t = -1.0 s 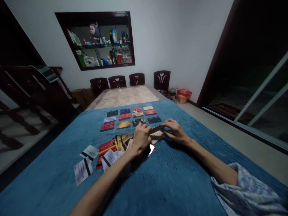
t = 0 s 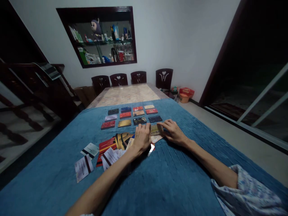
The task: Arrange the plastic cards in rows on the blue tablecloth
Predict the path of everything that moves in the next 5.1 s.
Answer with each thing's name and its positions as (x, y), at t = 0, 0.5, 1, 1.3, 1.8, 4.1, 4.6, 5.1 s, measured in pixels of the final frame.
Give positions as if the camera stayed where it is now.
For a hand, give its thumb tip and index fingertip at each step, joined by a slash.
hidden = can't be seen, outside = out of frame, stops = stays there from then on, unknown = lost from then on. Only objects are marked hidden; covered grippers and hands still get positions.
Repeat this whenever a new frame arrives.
beige printed card: (156, 130) (155, 129) (154, 123) (154, 118) (151, 108) (149, 106) stops
left hand: (147, 133)/(150, 130) (149, 136)/(150, 128) (148, 129)/(149, 122) (149, 125)/(150, 119) (146, 114)/(147, 111) (143, 108)/(145, 106) (142, 112)/(143, 111) (136, 124)/(140, 124)
right hand: (163, 131)/(156, 124) (162, 132)/(156, 122) (160, 127)/(155, 118) (159, 123)/(157, 118) (156, 113)/(154, 109) (153, 108)/(151, 105) (152, 108)/(149, 108) (147, 118)/(146, 120)

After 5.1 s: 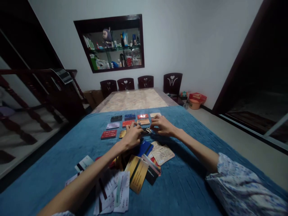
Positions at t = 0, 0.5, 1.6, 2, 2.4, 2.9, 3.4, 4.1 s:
blue plastic card: (144, 148) (142, 148) (147, 146) (145, 141) (144, 139) stops
left hand: (140, 136)/(145, 135) (134, 159)/(142, 157) (140, 148)/(144, 147) (137, 142)/(142, 142) (136, 139)/(142, 139) (135, 142)/(141, 136) (134, 142)/(141, 135) (136, 144)/(141, 133)
right hand: (153, 129)/(151, 131) (152, 149)/(144, 148) (153, 148)/(149, 143) (153, 141)/(148, 140) (153, 137)/(148, 135) (153, 141)/(146, 135) (154, 143)/(145, 133) (153, 142)/(147, 131)

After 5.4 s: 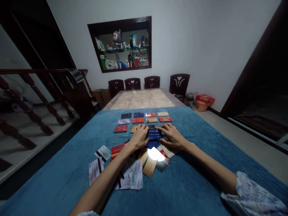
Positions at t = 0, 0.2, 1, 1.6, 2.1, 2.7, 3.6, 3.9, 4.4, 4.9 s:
blue plastic card: (154, 134) (154, 133) (145, 122) (140, 116) (139, 112) (139, 113) (139, 114) stops
left hand: (147, 139)/(150, 131) (147, 139)/(150, 131) (139, 128)/(140, 123) (135, 120)/(137, 116) (135, 116)/(136, 113) (134, 117)/(137, 115) (135, 118)/(137, 115) (134, 118)/(136, 115) (135, 117)/(138, 114) (134, 123)/(139, 121)
right hand: (160, 139)/(156, 129) (159, 139)/(155, 129) (149, 128)/(147, 120) (145, 119)/(144, 115) (144, 116)/(142, 112) (143, 117)/(142, 113) (143, 118)/(142, 114) (144, 118)/(141, 112) (145, 116)/(143, 111) (148, 120)/(147, 120)

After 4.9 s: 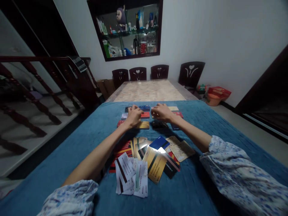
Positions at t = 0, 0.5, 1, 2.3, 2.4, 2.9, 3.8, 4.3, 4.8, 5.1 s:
pale lavender card with magnetic stripe: (124, 168) (124, 168) (124, 168) (130, 161) (131, 161) (134, 154) (135, 152) (136, 152) (134, 144) (134, 143)
left hand: (139, 117)/(144, 115) (133, 130)/(139, 129) (122, 144)/(127, 145) (129, 172)/(134, 157) (130, 169)/(134, 157) (130, 161)/(134, 154) (128, 160)/(133, 153) (125, 153)/(132, 150) (123, 148)/(129, 144) (123, 148)/(130, 139)
right hand: (154, 115)/(153, 115) (147, 127)/(146, 128) (134, 146)/(134, 146) (134, 166)/(133, 158) (134, 171)/(133, 159) (138, 161)/(137, 151) (142, 157)/(138, 148) (140, 147)/(140, 147) (143, 144)/(135, 141) (144, 145)/(135, 141)

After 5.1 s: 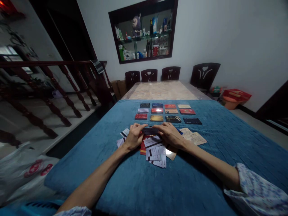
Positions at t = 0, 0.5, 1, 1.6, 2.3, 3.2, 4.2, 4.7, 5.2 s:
pale lavender card with magnetic stripe: (151, 131) (151, 130) (152, 128) (151, 129) (149, 128) (144, 113) (143, 109) stops
left hand: (142, 133)/(148, 126) (142, 132)/(148, 126) (144, 133)/(148, 124) (144, 134)/(147, 124) (142, 134)/(146, 124) (138, 119)/(142, 114) (138, 113)/(140, 111) (138, 113)/(140, 113) (137, 113)/(141, 111)
right hand: (159, 132)/(152, 128) (158, 132)/(152, 126) (157, 132)/(153, 123) (158, 132)/(154, 124) (155, 133)/(152, 124) (150, 119)/(150, 114) (147, 113)/(147, 110) stops

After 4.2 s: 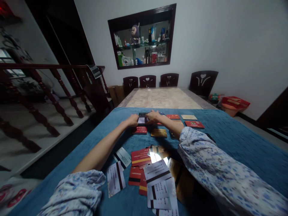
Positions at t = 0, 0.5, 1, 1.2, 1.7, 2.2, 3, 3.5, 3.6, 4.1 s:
red card with gold stripe: (141, 157) (141, 157) (141, 157) (141, 157) (141, 157) (141, 157) (139, 154) (136, 151) (136, 150) (136, 146)
left hand: (136, 125)/(139, 122) (136, 125)/(139, 124) (135, 124)/(140, 121) (133, 124)/(138, 119) (133, 131)/(137, 129) (135, 148)/(140, 145) (134, 159)/(138, 155) (130, 154)/(134, 154) (130, 152)/(134, 153) (125, 148)/(134, 145)
right hand: (147, 125)/(147, 121) (147, 125)/(146, 122) (147, 125)/(147, 122) (147, 125)/(147, 121) (149, 124)/(146, 122) (147, 143)/(144, 141) (144, 155)/(142, 152) (142, 158)/(141, 151) (143, 154)/(140, 149) (144, 145)/(143, 146)

